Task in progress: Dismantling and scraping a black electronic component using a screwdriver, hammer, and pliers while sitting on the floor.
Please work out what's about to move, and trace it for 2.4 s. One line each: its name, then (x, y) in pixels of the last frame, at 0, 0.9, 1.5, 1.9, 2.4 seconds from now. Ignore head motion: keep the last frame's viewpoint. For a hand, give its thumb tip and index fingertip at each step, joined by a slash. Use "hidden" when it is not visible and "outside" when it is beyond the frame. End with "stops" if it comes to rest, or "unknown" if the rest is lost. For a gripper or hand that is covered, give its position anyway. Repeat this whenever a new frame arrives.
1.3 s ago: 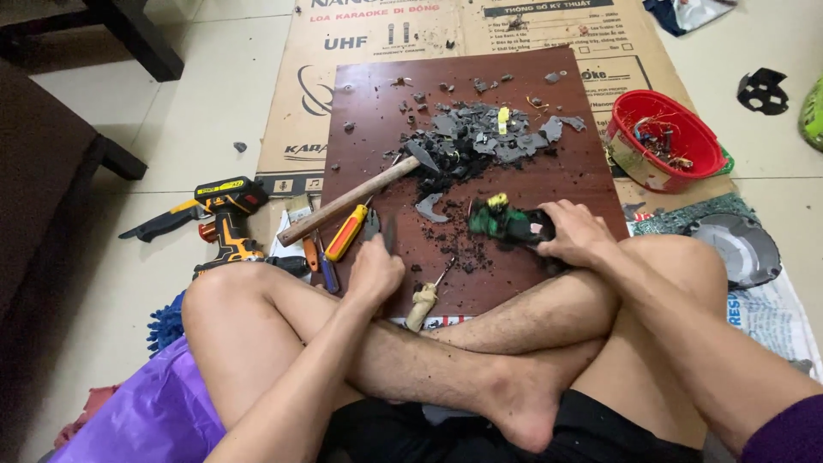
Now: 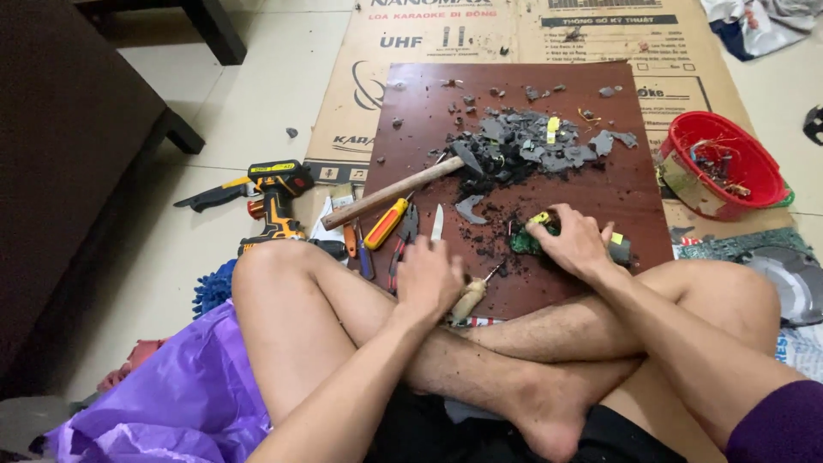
red and black pliers: (404, 240) (419, 234) (489, 221) (488, 210) (492, 201)
left hand: (457, 261)/(443, 256) (421, 250)/(408, 245) (476, 231)/(470, 219) (484, 228)/(481, 203) (504, 230)/(496, 206)
right hand: (528, 224)/(550, 211) (547, 218)/(543, 215) (540, 234)/(548, 215) (548, 237)/(550, 218) (551, 232)/(552, 218)

